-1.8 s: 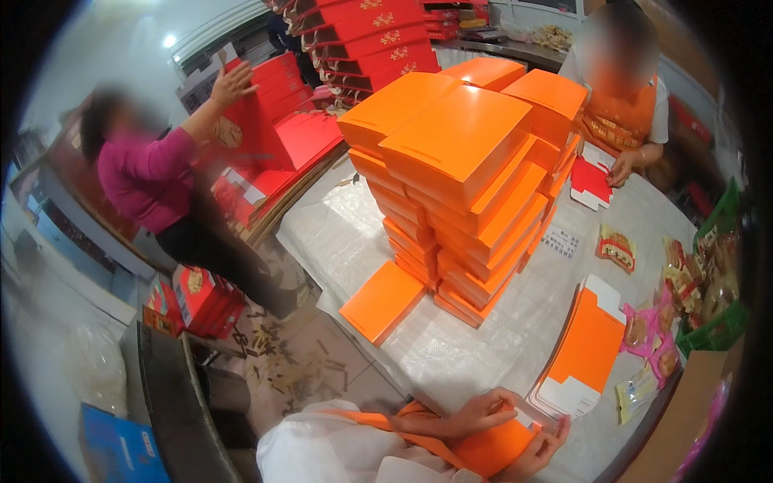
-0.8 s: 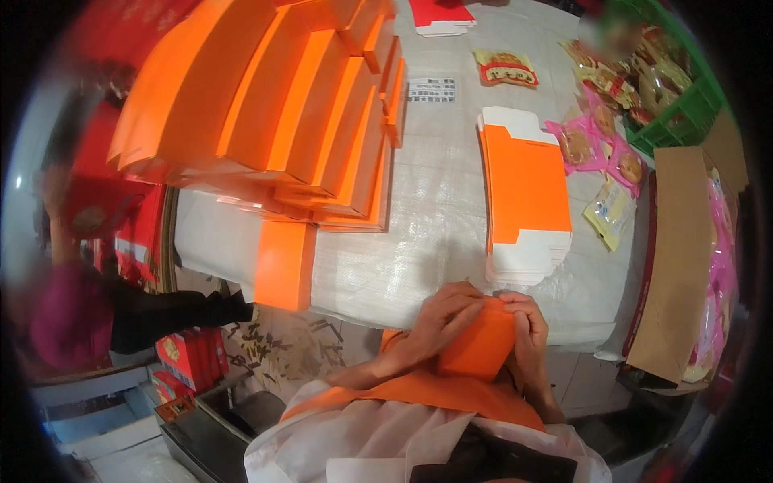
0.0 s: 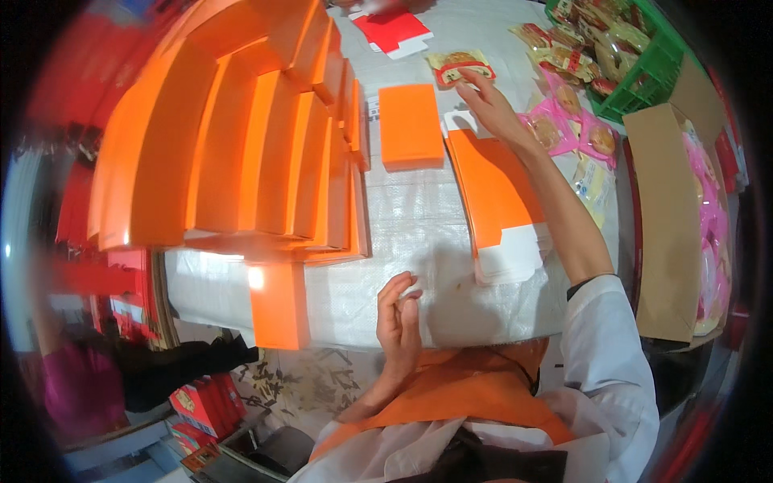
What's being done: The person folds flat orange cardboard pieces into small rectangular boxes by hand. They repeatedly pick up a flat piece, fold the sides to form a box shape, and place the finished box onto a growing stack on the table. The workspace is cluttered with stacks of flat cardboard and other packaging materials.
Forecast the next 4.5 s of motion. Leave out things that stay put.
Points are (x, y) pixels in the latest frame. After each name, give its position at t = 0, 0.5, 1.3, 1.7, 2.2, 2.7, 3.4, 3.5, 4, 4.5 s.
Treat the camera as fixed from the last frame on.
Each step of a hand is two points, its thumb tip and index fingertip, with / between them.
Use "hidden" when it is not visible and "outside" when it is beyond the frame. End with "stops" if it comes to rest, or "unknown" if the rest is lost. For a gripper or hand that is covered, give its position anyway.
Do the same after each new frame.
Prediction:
orange cardboard box: (498, 193) (504, 190) (509, 195) (509, 195) (512, 201) (500, 194) (515, 258) (492, 248) (490, 325) (487, 342)
left hand: (408, 301)/(407, 277) (489, 203)/(472, 180) (502, 212)/(469, 182) (504, 214)/(473, 179) (485, 182)/(476, 145) (454, 191)/(465, 184) (494, 270)/(486, 255) (471, 265)/(461, 254) (478, 320)/(465, 283) (481, 318)/(458, 299)
right hand: (457, 86)/(458, 75) (529, 219)/(543, 190) (507, 243)/(508, 210) (507, 246)/(509, 210) (508, 248)/(511, 210) (543, 286)/(548, 262) (485, 330)/(475, 311) (484, 351)/(469, 333) (514, 295)/(510, 286) (517, 304)/(522, 294)

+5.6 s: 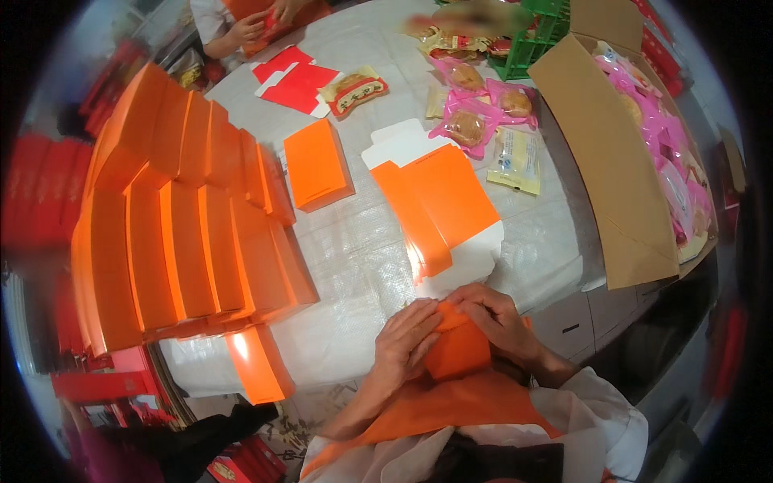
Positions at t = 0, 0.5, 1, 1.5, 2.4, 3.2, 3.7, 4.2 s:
orange cardboard box: (457, 342) (436, 336) (377, 261) (377, 256) (377, 255) (439, 356) (435, 356) (429, 352)
pink-wrapped pastry: (465, 127) (465, 127) (474, 132) (446, 186) hidden hidden hidden hidden
left hand: (435, 338)/(438, 318) (425, 328)/(407, 290) (331, 293)/(314, 276) (339, 289)/(310, 273) (346, 286)/(316, 270) (420, 334)/(416, 311) (426, 336)/(411, 320) (415, 326)/(415, 319)
right hand: (468, 309)/(458, 307) (470, 167)/(460, 143) (475, 130)/(479, 89) (453, 192)/(461, 144) (456, 233)/(443, 206) (448, 328)/(447, 319) (449, 326)/(451, 305) (447, 314)/(439, 312)

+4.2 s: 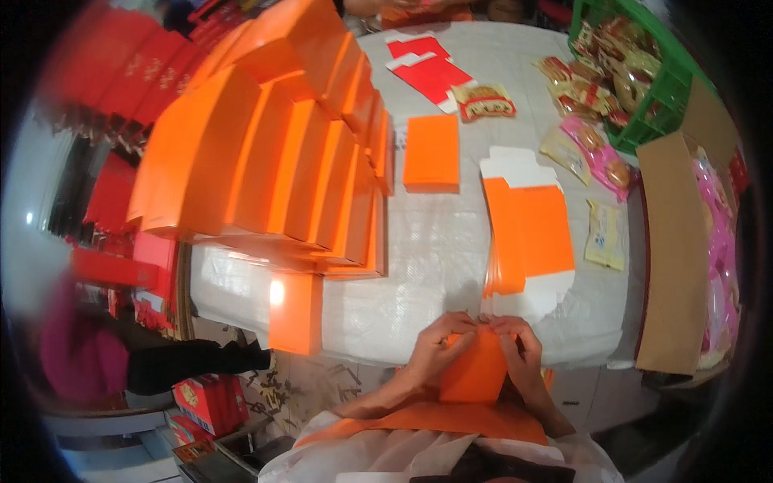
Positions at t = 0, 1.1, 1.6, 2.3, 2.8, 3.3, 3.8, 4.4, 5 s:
orange cardboard box: (473, 363) (448, 134) (414, 139) stops
orange cardboard box: (530, 231) (530, 231) (530, 231) (530, 231) (529, 236) (532, 280) (488, 279) (487, 353) (487, 353)
left hand: (470, 335)/(472, 328) (413, 302)/(419, 290) (433, 293)/(439, 282) (496, 231)/(468, 202) (492, 233)/(497, 224) (471, 273)/(485, 277) (469, 292)/(466, 287) (465, 346)/(459, 307) (472, 345)/(467, 328)
right hand: (504, 334)/(499, 330) (469, 134)/(471, 121) (487, 156)/(485, 136) (510, 274)/(513, 240) (533, 304)/(532, 279) (518, 329)/(514, 309) (484, 387)/(471, 373) (514, 330)/(508, 328) (506, 342)/(510, 326)

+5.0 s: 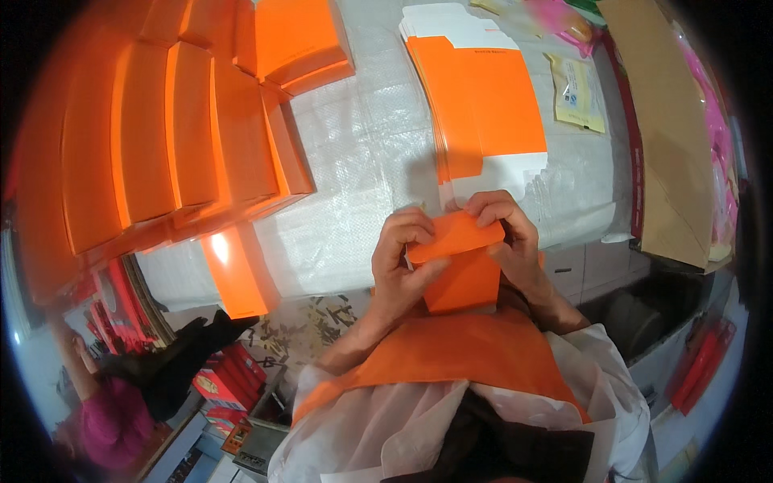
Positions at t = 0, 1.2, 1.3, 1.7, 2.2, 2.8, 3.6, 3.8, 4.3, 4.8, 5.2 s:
orange cardboard box: (460, 262) (426, 193) (395, 150) (423, 162) (429, 152) (454, 279) (453, 273) (455, 270) (452, 273) stops
pale yellow snack packet: (576, 92) (576, 92) (576, 92) (558, 86) hidden hidden hidden hidden hidden hidden hidden
left hand: (439, 249)/(426, 232) (363, 200)/(331, 160) (340, 193)/(303, 164) (383, 205)/(329, 168) (393, 198)/(341, 167) (440, 251)/(424, 214) (440, 222)/(441, 232) (426, 213)/(429, 224) (435, 262)/(422, 240) (432, 246)/(430, 225) (429, 246)/(435, 232)
right hand: (480, 238)/(480, 218) (565, 84)/(587, 53) (557, 82)/(577, 47) (551, 72)/(575, 47) (507, 114)/(491, 102) (467, 232)/(458, 216) (481, 221)/(478, 228) (491, 220)/(484, 232) (483, 237)/(490, 219) (474, 227)/(471, 217) (478, 226)/(470, 229)

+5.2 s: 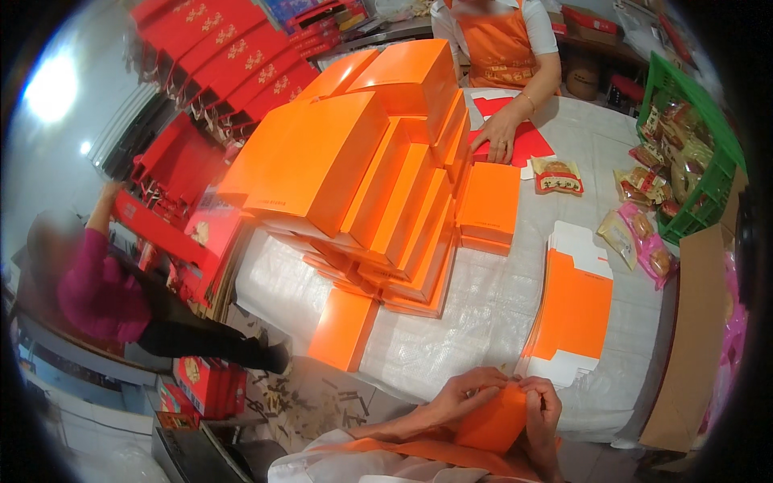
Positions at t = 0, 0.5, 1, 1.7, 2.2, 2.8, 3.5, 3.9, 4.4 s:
orange cardboard box: (493, 417) (496, 417) (547, 250) (483, 182) stops
orange cardboard box: (574, 308) (574, 308) (574, 308) (574, 308) (572, 309) (564, 338) (516, 371) (506, 413) (506, 408)
left hand: (493, 392)/(502, 385) (486, 395)/(495, 384) (465, 338)/(475, 324) (549, 322)/(536, 294) (555, 305)/(549, 291) (517, 316)/(530, 316) (507, 371)/(498, 338) (495, 402)/(502, 365) (501, 401)/(492, 375)
right hand: (531, 392)/(525, 392) (528, 410)/(534, 386) (570, 273)/(580, 246) (556, 331)/(572, 302) (552, 341)/(560, 315) (566, 374)/(558, 355) (543, 420)/(539, 410) (527, 392)/(526, 376) (532, 396)/(543, 386)

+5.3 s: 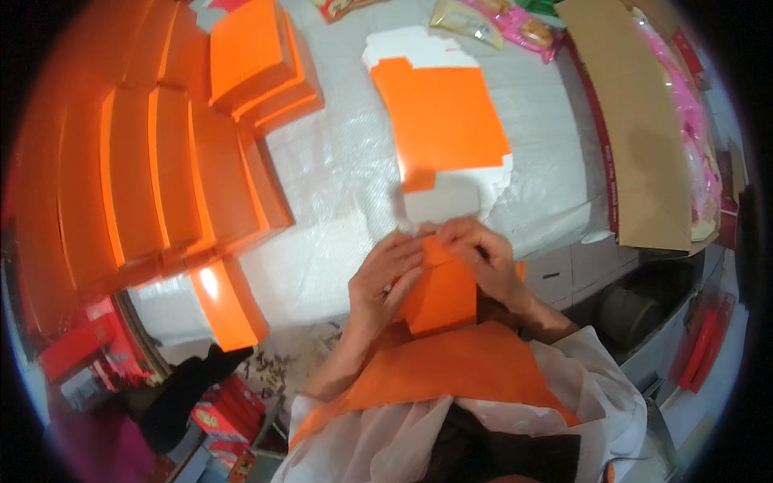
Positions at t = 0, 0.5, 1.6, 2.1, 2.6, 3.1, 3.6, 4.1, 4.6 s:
orange cardboard box: (440, 286) (408, 216) (379, 177) (378, 181) (374, 181) (431, 217) (432, 293) stops
pink-wrapped pastry: (495, 6) (495, 6) (454, 94) (445, 115) (427, 112) hidden hidden hidden hidden
left hand: (417, 272)/(417, 253) (338, 225)/(315, 187) (327, 218)/(315, 198) (328, 220)/(309, 201) (325, 221)/(308, 201) (396, 267)/(365, 235) (407, 276)/(402, 257) (411, 268)/(396, 253) (405, 271)/(403, 263)
right hand: (456, 247)/(450, 248) (476, 28)/(473, 3) (458, 98)/(457, 68) (468, 113)/(478, 100) (459, 149)/(447, 119) (471, 178)/(472, 143) (448, 265)/(453, 255) (450, 256)/(450, 234) (455, 248)/(450, 248)

